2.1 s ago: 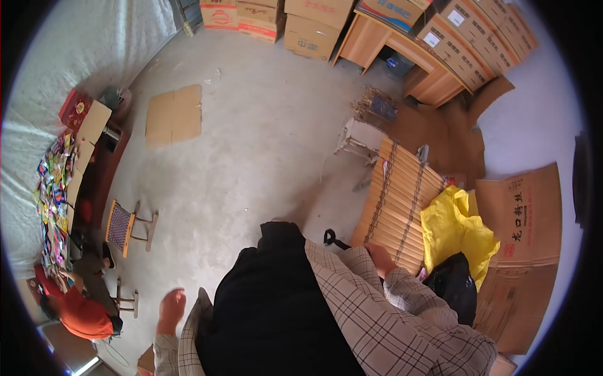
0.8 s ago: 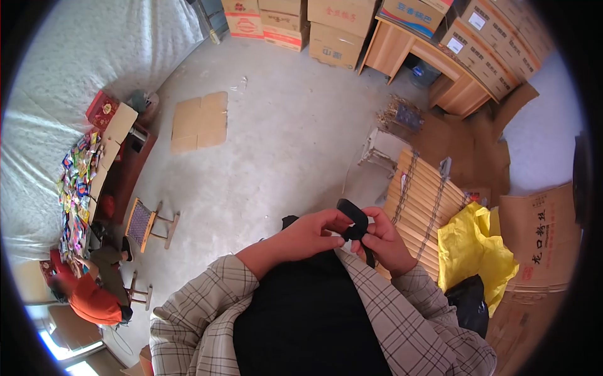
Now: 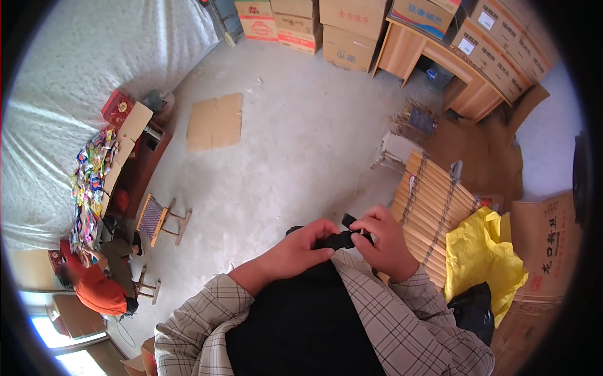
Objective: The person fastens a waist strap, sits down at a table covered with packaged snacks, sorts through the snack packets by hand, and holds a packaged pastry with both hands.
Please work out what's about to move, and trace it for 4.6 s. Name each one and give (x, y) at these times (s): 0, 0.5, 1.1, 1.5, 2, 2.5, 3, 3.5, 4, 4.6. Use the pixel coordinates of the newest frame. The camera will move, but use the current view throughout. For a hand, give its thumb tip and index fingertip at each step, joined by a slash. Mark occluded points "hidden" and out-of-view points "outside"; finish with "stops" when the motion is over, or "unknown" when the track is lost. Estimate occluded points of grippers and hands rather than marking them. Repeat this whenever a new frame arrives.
left hand: (331, 255)/(339, 236) (329, 241)/(337, 224) (337, 241)/(340, 235) (343, 238)/(337, 232) (327, 237)/(325, 239) (329, 239)/(328, 239) (325, 234)/(320, 234) (329, 237)/(343, 217) (330, 239)/(330, 239) (327, 232)/(332, 227)
right hand: (355, 240)/(353, 225) (341, 248)/(340, 219) (351, 240)/(352, 229) (340, 246)/(346, 230) (334, 244)/(341, 227) (336, 245)/(344, 230) (341, 245)/(348, 233) stops

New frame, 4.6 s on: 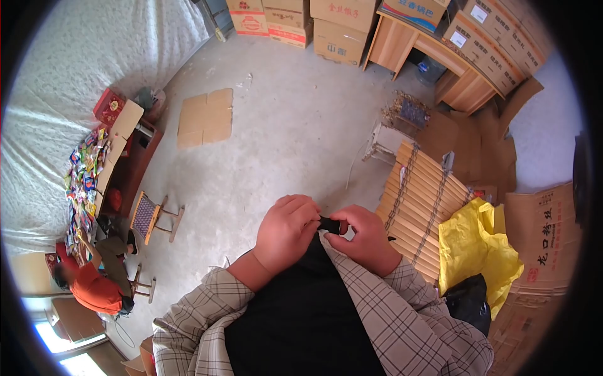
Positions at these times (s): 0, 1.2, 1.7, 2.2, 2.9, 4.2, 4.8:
left hand: (314, 223)/(318, 216) (326, 230)/(326, 224) (323, 239)/(319, 227) (313, 242)/(307, 229) (293, 246)/(301, 210) unknown
right hand: (328, 237)/(334, 219) (339, 247)/(351, 244) (343, 240)/(348, 239) (353, 233)/(356, 231) (327, 224)/(324, 200) (346, 203)/(330, 208) (343, 187)/(327, 193)

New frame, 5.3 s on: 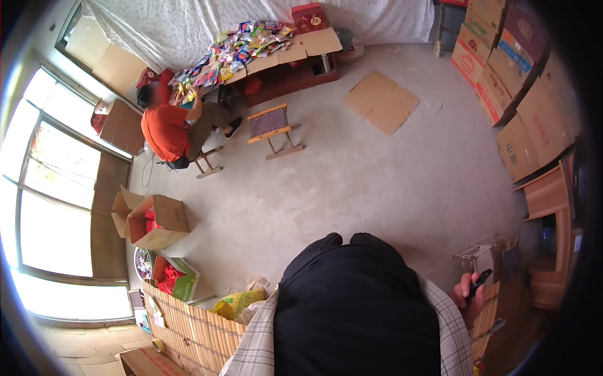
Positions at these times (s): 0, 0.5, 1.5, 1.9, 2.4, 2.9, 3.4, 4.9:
right hand: (484, 286)/(473, 278) (500, 289)/(493, 278) (496, 273)/(489, 265) (504, 291)/(497, 281) (431, 299)/(431, 289) (427, 259)/(428, 258) (425, 236)/(414, 236) (293, 127)/(301, 125)

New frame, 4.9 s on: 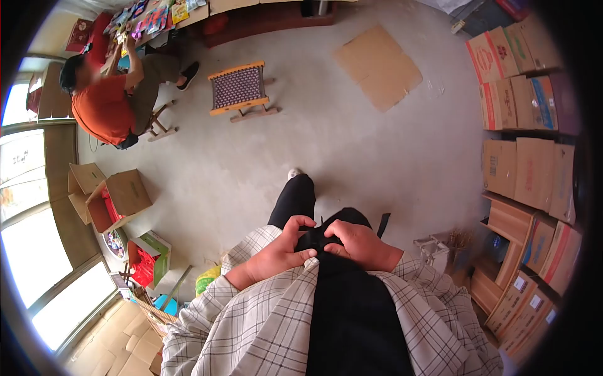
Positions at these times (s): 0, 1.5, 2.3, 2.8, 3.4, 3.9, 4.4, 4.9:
left hand: (317, 255)/(315, 227) (280, 12)/(279, 5) outside (261, 8)/(254, 13) outside/(210, 2) (175, 10)/(176, 22) (195, 20)/(196, 29) (208, 34)/(210, 32)
right hand: (324, 252)/(331, 236) (296, 4)/outside outside outside outside outside/(241, 1) (239, 9)/(244, 15) (250, 62)/(250, 61)

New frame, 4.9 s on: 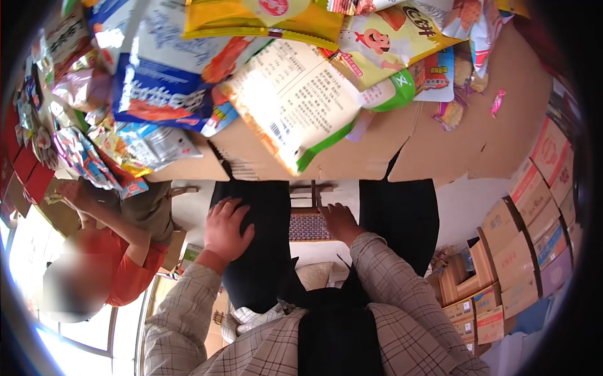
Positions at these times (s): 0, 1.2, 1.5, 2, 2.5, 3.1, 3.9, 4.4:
wooden folding stool with woven seat: (309, 226) (317, 190) stops
left hand: (249, 227)/(247, 207) (213, 217)/(209, 210) (275, 271)/(280, 269) (300, 280)/(304, 277) (306, 285)/(316, 276) (312, 255)/(309, 250) (283, 261)/(284, 255) (219, 233)/(202, 227)
right hand: (325, 225)/(321, 209) (317, 185)/(309, 172) (363, 255)/(357, 244) (337, 276)/(332, 271) (351, 278)/(341, 272) (343, 253)/(347, 252) (372, 253)/(374, 248) (426, 221)/(449, 212)

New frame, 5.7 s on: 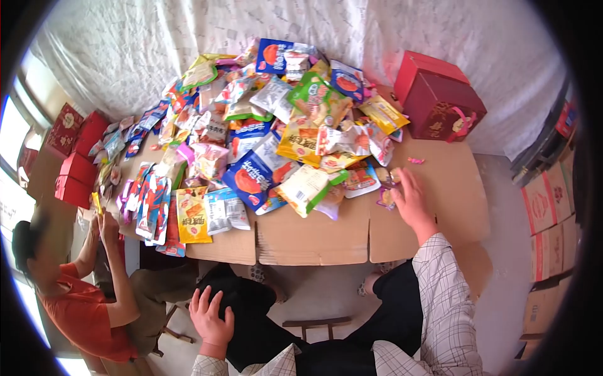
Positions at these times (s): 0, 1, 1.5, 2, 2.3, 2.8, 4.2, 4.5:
left hand: (226, 311)/(219, 295) (220, 314)/(210, 300) (219, 316)/(209, 302) (223, 313)/(214, 298) (223, 313)/(214, 299) (199, 318)/(190, 300) (214, 335)/(201, 320) (227, 331)/(194, 311)
right hand: (392, 195)/(400, 172) (419, 261)/(425, 233) (426, 276)/(430, 267) (426, 275)/(430, 266) (426, 274)/(431, 266) (429, 274)/(433, 267) (444, 267)/(445, 262) (444, 268)/(446, 261)

